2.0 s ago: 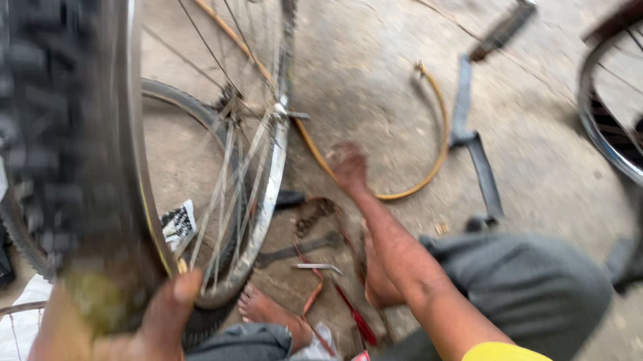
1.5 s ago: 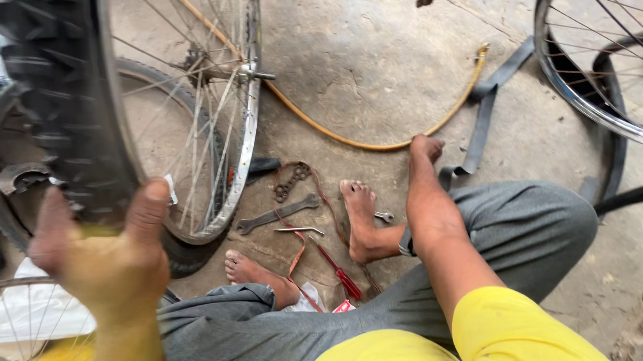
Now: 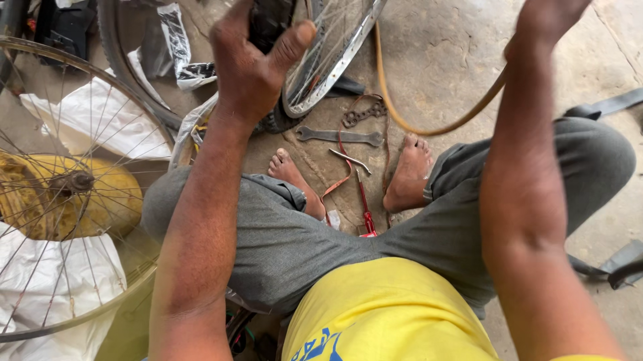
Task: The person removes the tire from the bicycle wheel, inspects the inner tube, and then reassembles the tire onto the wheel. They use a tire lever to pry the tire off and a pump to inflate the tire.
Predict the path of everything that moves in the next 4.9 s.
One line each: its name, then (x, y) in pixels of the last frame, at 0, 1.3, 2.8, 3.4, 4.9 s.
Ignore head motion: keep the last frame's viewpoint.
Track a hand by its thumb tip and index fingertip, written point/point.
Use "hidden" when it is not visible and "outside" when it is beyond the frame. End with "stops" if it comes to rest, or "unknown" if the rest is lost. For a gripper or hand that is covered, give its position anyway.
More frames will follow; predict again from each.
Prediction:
bicycle wheel with knobby black tire: (306, 45) (320, 10) outside outside outside
yellow air pump hose: hidden (326, 152) (324, 147) (322, 147) (328, 182)
left hand: (308, 35)/(289, 25) (307, 43)/(294, 46) (319, 32)/(300, 36) (325, 27)/(303, 38) (357, 16)/(327, 30)

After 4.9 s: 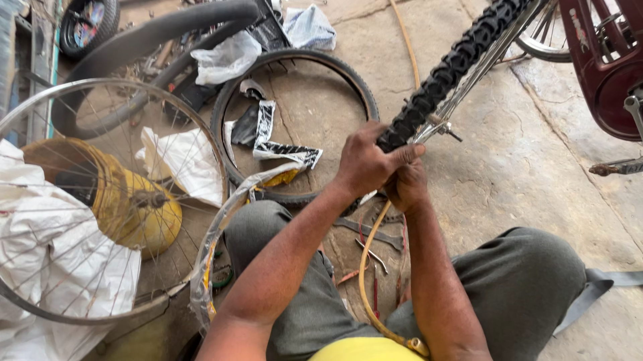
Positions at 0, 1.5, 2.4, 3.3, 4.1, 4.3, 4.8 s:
bicycle wheel with knobby black tire: (437, 100) (436, 104) (428, 102) (422, 116) (419, 121) (422, 124) (432, 124)
yellow air pump hose: (363, 266) (363, 266) (363, 266) (399, 237) (416, 251) (397, 249) (388, 237)
left hand: (422, 152)/(395, 154) (416, 153)/(392, 154) (416, 148)/(391, 149) (411, 148)/(391, 147) (402, 148)/(373, 151) (399, 148)/(381, 153) (407, 158)/(398, 144)
right hand: (392, 154)/(387, 154) (392, 154)/(390, 157) (409, 347)/(385, 340) (444, 168)/(417, 167) (429, 172)/(416, 178) (410, 170)/(389, 189) (409, 164)/(382, 188)

